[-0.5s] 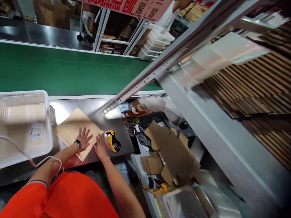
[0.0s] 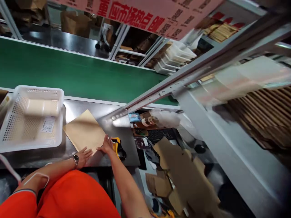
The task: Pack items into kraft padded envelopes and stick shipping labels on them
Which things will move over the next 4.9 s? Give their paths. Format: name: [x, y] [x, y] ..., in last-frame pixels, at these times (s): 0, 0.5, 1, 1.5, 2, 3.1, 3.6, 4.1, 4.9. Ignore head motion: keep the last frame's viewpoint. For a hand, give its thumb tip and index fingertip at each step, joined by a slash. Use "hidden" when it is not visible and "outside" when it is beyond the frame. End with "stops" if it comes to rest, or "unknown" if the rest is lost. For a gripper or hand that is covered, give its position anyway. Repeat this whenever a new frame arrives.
white shipping label: [48, 125] [55, 122] [55, 122] [86, 147] [108, 151] [106, 156] [104, 151] [103, 150] [108, 170]
left hand: [89, 163]/[93, 157] [57, 126]/[60, 122] [50, 129]/[51, 127] [77, 151]/[84, 149] [98, 167]/[101, 156] [117, 176]/[111, 168] [114, 166]/[110, 162] [111, 160]/[108, 160] [114, 190]/[111, 183]
right hand: [97, 149]/[104, 136] [93, 149]/[104, 140] [94, 156]/[102, 149] [96, 150]/[91, 145] [117, 168]/[114, 164] [124, 188]/[117, 179] [119, 183]/[112, 174] [111, 181]/[106, 174] [125, 183]/[118, 177]

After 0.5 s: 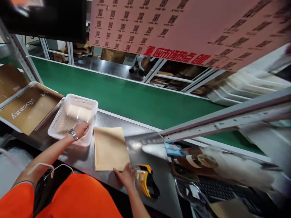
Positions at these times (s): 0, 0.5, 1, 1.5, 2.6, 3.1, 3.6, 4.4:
white shipping label: [85, 127] [83, 127] [111, 160] [136, 174] [133, 179] [130, 173] [128, 172] [133, 198]
left hand: [88, 129]/[91, 127] [80, 131]/[81, 130] [104, 158]/[110, 159] [124, 185]/[126, 176] [148, 207]/[138, 196] [143, 193]/[138, 188] [139, 185]/[135, 185] outside/[137, 214]
right hand: [114, 167]/[128, 163] [117, 175]/[126, 172] [125, 163]/[118, 158] [149, 196]/[144, 191] outside/[147, 212] [151, 215]/[140, 203] [140, 207]/[132, 198] outside/[148, 210]

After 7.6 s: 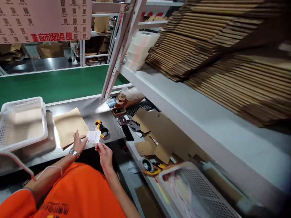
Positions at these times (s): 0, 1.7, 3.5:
white shipping label: [94, 137] [113, 145] [80, 135]
left hand: [90, 135]/[85, 132] [111, 141]/[106, 143] [78, 139]/[79, 135]
right hand: [98, 142]/[96, 144] [180, 174]/[177, 176] [83, 137]/[84, 140]

